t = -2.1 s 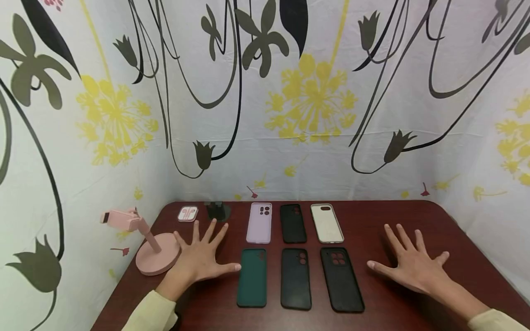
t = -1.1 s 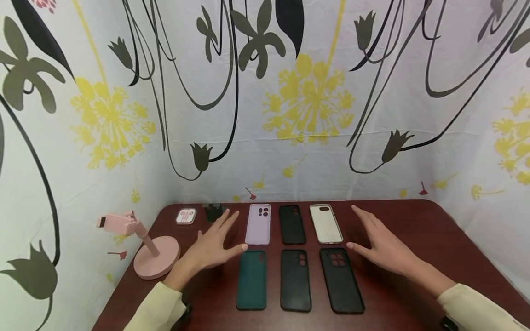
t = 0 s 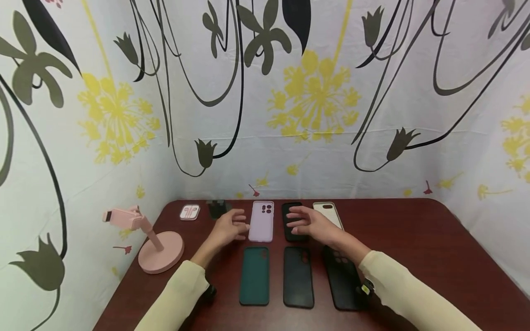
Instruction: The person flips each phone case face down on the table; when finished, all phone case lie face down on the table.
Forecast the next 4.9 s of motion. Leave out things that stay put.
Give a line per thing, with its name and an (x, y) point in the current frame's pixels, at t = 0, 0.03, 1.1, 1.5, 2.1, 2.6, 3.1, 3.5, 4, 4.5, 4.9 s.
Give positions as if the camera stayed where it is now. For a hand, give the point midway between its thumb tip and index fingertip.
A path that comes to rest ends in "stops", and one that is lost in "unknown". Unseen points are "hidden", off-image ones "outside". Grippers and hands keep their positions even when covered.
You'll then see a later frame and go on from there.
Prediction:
left hand: (253, 219) (253, 218) (256, 220) (256, 217) (255, 210) (262, 208) (264, 204) (266, 208) (266, 212) (261, 219) (259, 217)
right hand: (296, 218) (295, 218) (278, 222) (276, 223) (270, 221) (267, 220) (268, 214) (270, 213) (272, 211) (275, 217) (275, 221)

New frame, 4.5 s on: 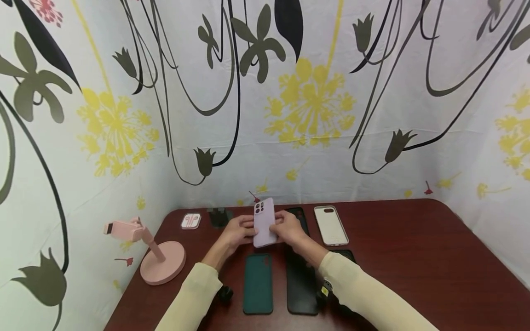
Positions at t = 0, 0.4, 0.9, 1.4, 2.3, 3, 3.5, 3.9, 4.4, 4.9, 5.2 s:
left hand: (262, 224) (259, 223) (258, 224) (258, 227) (258, 230) (280, 216) (292, 216) (291, 216) (291, 213) (289, 209) (290, 208)
right hand: (275, 222) (276, 227) (276, 229) (275, 232) (272, 232) (297, 212) (306, 215) stops

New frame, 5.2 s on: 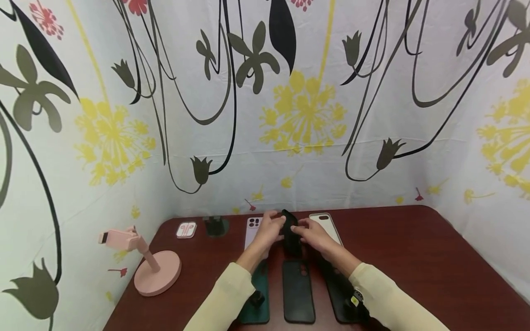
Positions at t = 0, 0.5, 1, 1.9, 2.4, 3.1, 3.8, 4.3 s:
left hand: (285, 214) (289, 215) (290, 218) (290, 218) (285, 219) (283, 222) (285, 223) (286, 226)

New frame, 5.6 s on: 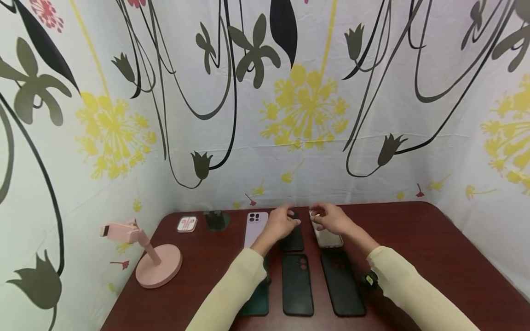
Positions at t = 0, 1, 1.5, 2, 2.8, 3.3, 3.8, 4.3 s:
left hand: (302, 212) (315, 215) (316, 217) (316, 214) (318, 208) (325, 208) (328, 210) (327, 214)
right hand: (314, 213) (340, 216) (340, 219) (338, 218) (331, 219) stops

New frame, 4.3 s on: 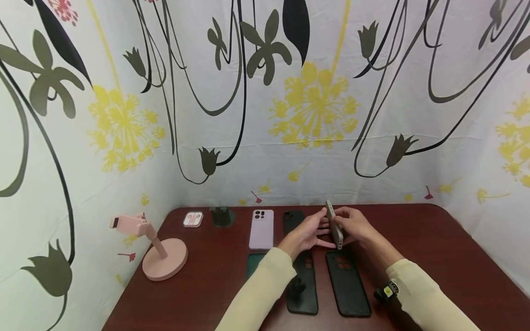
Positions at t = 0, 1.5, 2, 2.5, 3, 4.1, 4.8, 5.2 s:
left hand: (334, 214) (327, 222) (326, 224) (326, 222) (326, 232) (330, 224) (335, 259) (337, 263)
right hand: (338, 216) (347, 214) (346, 222) (346, 222) (346, 223) (349, 225) (358, 250) (362, 259)

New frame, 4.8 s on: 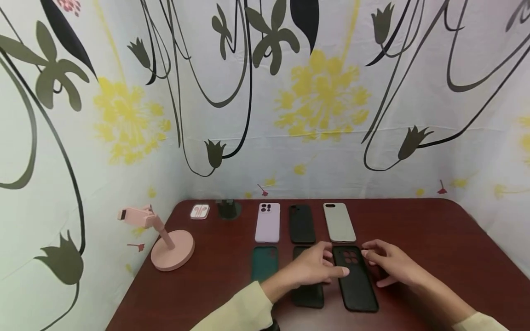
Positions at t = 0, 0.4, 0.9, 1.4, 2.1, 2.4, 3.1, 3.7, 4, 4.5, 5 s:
left hand: (343, 255) (345, 259) (349, 263) (350, 264) (347, 262) (346, 263) (350, 260) (350, 259) (352, 261) (357, 266) (356, 264)
right hand: (366, 246) (370, 255) (371, 260) (372, 261) (374, 261) (374, 262) (373, 262) (373, 259) (376, 255) (370, 256) (361, 258)

